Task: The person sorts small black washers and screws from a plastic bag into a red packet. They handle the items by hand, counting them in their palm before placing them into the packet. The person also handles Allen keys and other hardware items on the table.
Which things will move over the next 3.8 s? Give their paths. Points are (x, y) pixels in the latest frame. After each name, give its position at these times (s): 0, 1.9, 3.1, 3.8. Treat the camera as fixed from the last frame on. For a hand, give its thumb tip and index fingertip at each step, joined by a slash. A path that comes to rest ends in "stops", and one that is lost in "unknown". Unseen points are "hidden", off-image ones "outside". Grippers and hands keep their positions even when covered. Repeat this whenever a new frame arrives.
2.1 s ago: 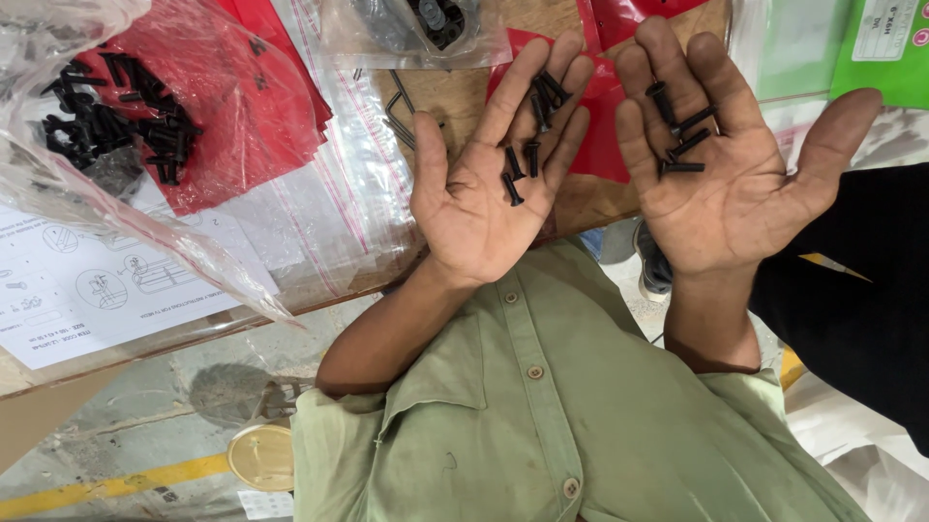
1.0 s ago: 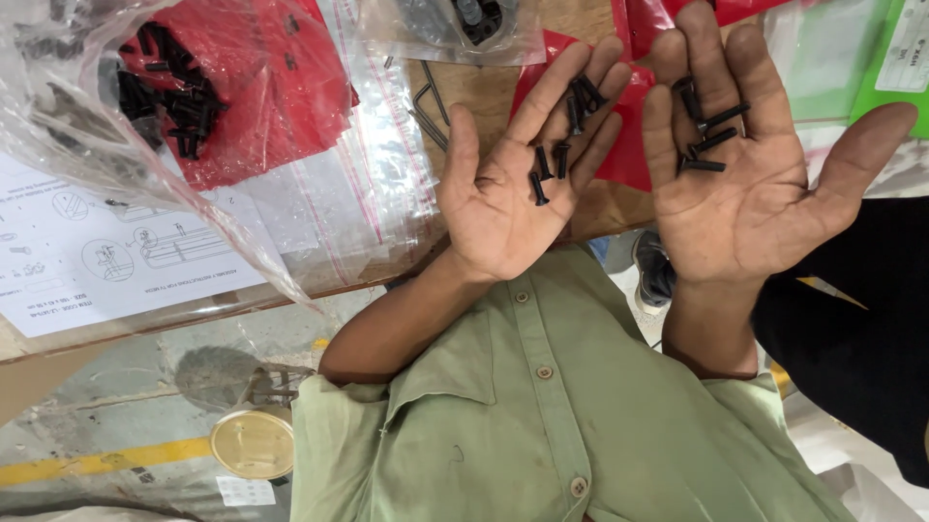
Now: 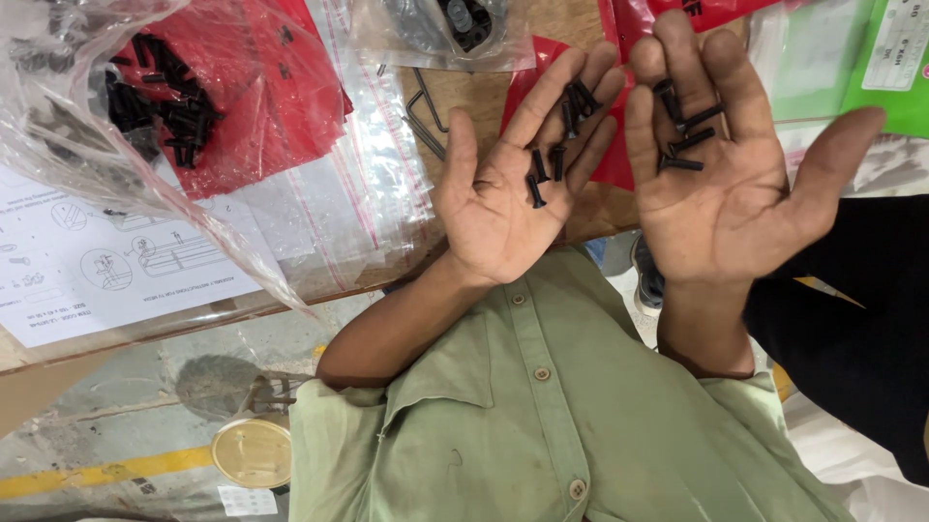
bunch of black screws: (560, 139) (465, 172) (492, 181) (498, 180)
left hand: (453, 106)/(577, 56) (439, 124)/(468, 152) (430, 142)/(498, 95) (424, 137)/(508, 82)

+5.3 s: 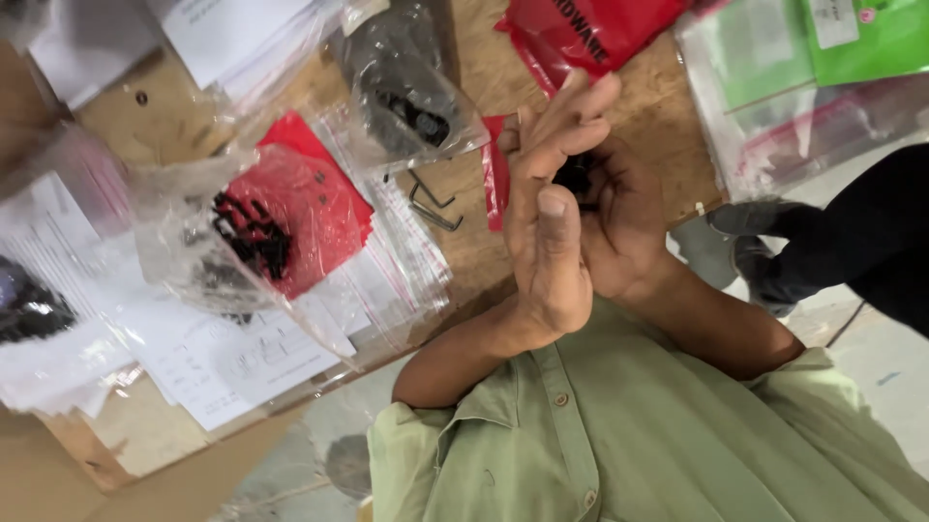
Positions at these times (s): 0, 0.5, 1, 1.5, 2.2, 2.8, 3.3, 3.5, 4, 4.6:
bunch of black screws: (575, 175) (688, 153) (631, 185) (604, 220) hidden hidden hidden hidden hidden hidden
small red hardware packet: (496, 167) (496, 167) (522, 152) (519, 172) (530, 175) (528, 191) (515, 187) (506, 181) (496, 188) (512, 139)
left hand: (549, 197)/(594, 142) (634, 172)/(581, 97) (543, 177)/(516, 147) (539, 206)/(516, 188) (520, 202)/(488, 180) (500, 218)/(463, 184) (488, 215)/(455, 184) (539, 243)/(446, 152) (514, 211)/(515, 198) (553, 221)/(492, 144)
right hand: (552, 183)/(549, 124) (722, 98)/(675, 99) (647, 145)/(612, 153) (615, 184)/(580, 194) (611, 116)/(508, 151) (613, 204)/(527, 194) (568, 208)/(526, 192) (558, 198)/(534, 177) (552, 205)/(547, 183) (519, 188)/(531, 164)

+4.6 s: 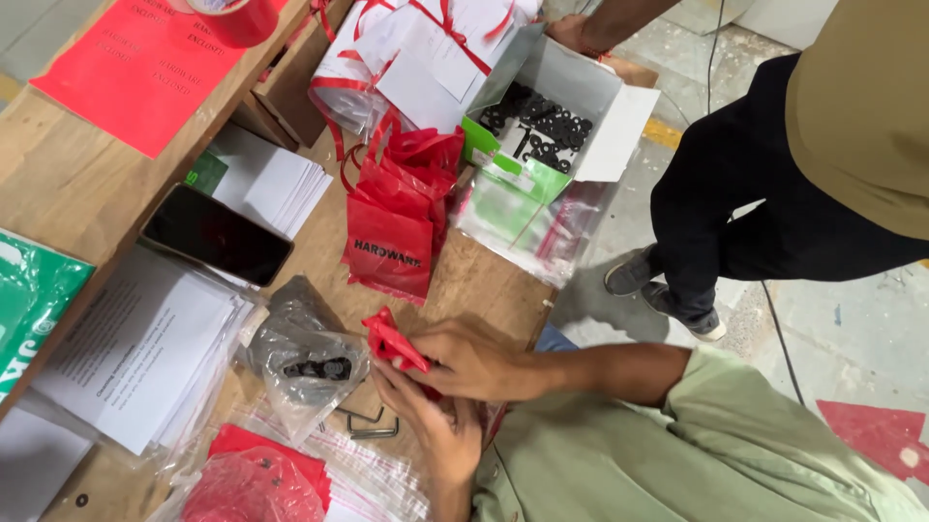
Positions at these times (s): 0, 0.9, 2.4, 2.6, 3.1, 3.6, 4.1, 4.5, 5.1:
small red hardware packet: (395, 347) (353, 289) stops
clear plastic bag of black screws: (239, 496) (239, 496) outside outside stops
small plastic bag of black washers: (305, 355) (305, 355) (305, 355) (305, 355) (305, 355) (305, 355) (278, 350) stops
left hand: (457, 382)/(377, 361) (438, 410)/(388, 391) (411, 469)/(395, 454) (419, 462)/(406, 449) (413, 457)/(393, 442) (411, 450)/(393, 434) stops
right hand: (408, 378)/(408, 357) (355, 375)/(325, 352) outside (290, 508)/outside (372, 435)/(325, 449) (350, 410)/(309, 404) (329, 379)/(288, 378) (330, 383)/(293, 364) (319, 374)/(297, 365)

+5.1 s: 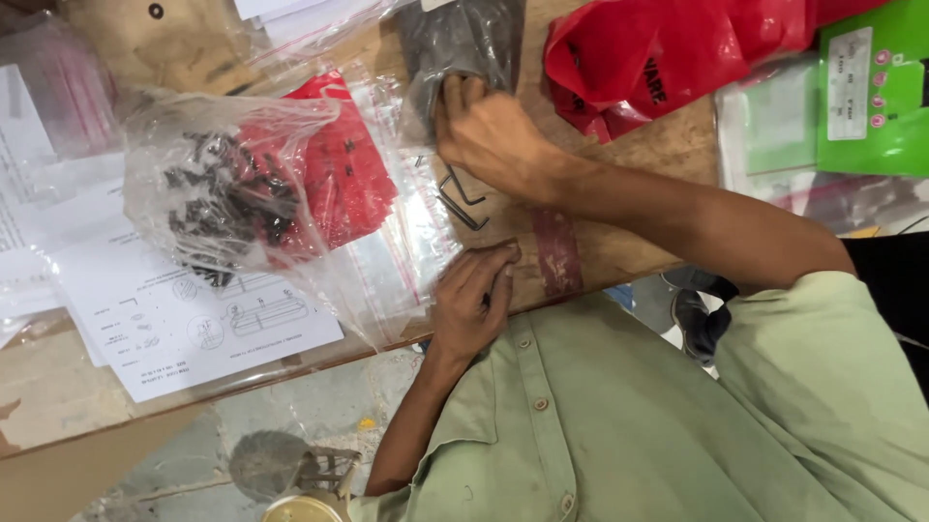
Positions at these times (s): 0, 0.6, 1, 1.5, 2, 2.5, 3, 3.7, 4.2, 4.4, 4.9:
small plastic bag of black washers: (462, 61) (459, 64) (460, 65) (467, 51) (464, 87) (465, 97) stops
bunch of black washers: hidden hidden hidden hidden (475, 106) (483, 252) (482, 239) (487, 221) (483, 204) stops
left hand: (507, 267)/(512, 250) (509, 256)/(516, 240) (508, 244)/(514, 227) (500, 255)/(501, 239) (481, 256)/(482, 232) (432, 211)/(486, 168) (424, 210)/(483, 164) (425, 203)/(479, 149) (412, 195)/(471, 137) (408, 198)/(469, 137) (409, 191)/(484, 128)
right hand: (471, 125)/(459, 95) (477, 147)/(452, 97) (467, 131)/(463, 104) (484, 126)/(458, 100) (470, 104)/(464, 92) (498, 236)/(473, 219) (507, 209)/(470, 196) (521, 206)/(482, 168) (502, 284)/(486, 263) (501, 262)/(493, 230) (504, 259)/(501, 234)

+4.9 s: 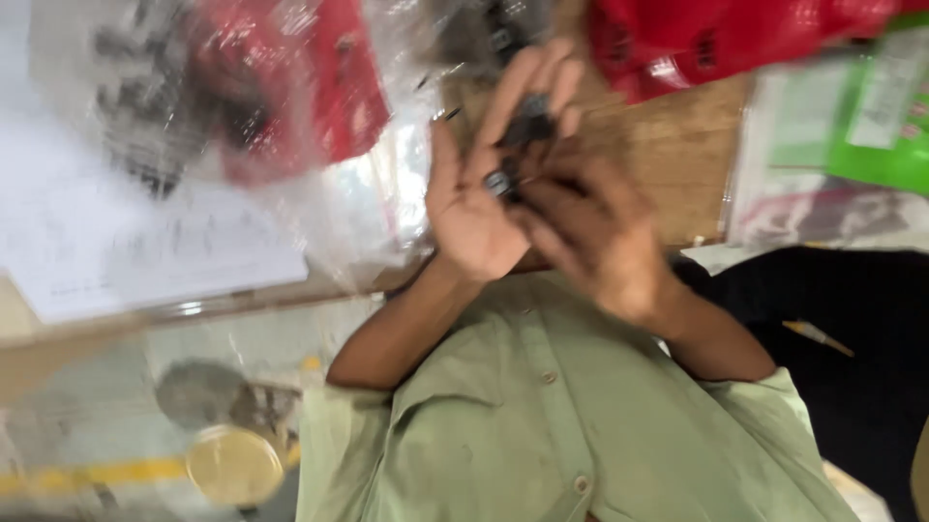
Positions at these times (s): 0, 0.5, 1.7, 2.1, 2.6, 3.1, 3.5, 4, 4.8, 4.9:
bunch of black washers: (518, 148) (579, 124) (648, 127) (645, 128) (638, 136) stops
left hand: (426, 115)/(529, 52) (516, 72)/(616, 30) (614, 60)/(689, 55) (603, 55)/(692, 46) (593, 63)/(683, 52) (590, 64)/(682, 52) (588, 67)/(681, 55) (596, 66)/(678, 54) (583, 70)/(669, 64) (583, 71)/(669, 65)
right hand: (521, 217)/(526, 187) (571, 212)/(579, 182) (606, 212)/(621, 190) (683, 195)/(699, 177) (683, 204)/(681, 196) (679, 205)/(680, 200) (680, 210)/(685, 191) (743, 211)/(760, 179) (701, 214)/(704, 203) (696, 214)/(695, 212)

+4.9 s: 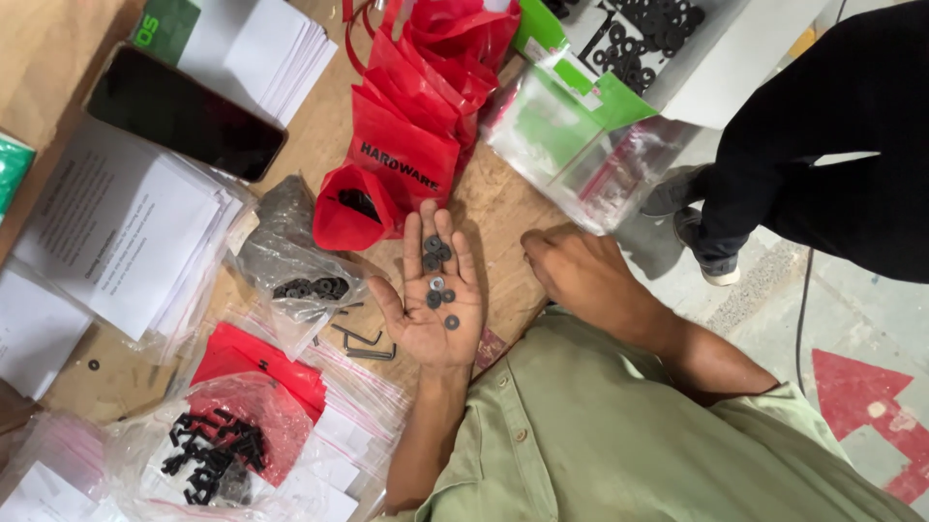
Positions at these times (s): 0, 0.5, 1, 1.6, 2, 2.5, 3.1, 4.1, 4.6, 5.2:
bunch of black washers: (438, 271) (443, 271) (428, 269) (422, 265) (424, 263) (401, 276) (405, 275) (405, 284) (413, 275) (391, 295)
left hand: (367, 276)/(415, 217) (372, 276)/(420, 217) (353, 278)/(403, 212) (346, 278)/(398, 207) (346, 281)/(396, 204) (316, 304)/(372, 219) (330, 301)/(375, 220) (328, 308)/(373, 229) (337, 298)/(382, 220) (323, 324)/(366, 239)
right hand: (537, 261)/(538, 257) (540, 270)/(537, 257) (484, 340)/(471, 312) (466, 349)/(446, 329) (452, 340)/(449, 317) (452, 338)/(428, 313) (412, 317)/(393, 308) (433, 311)/(419, 300) (436, 328)/(426, 315) (411, 338)/(371, 342)

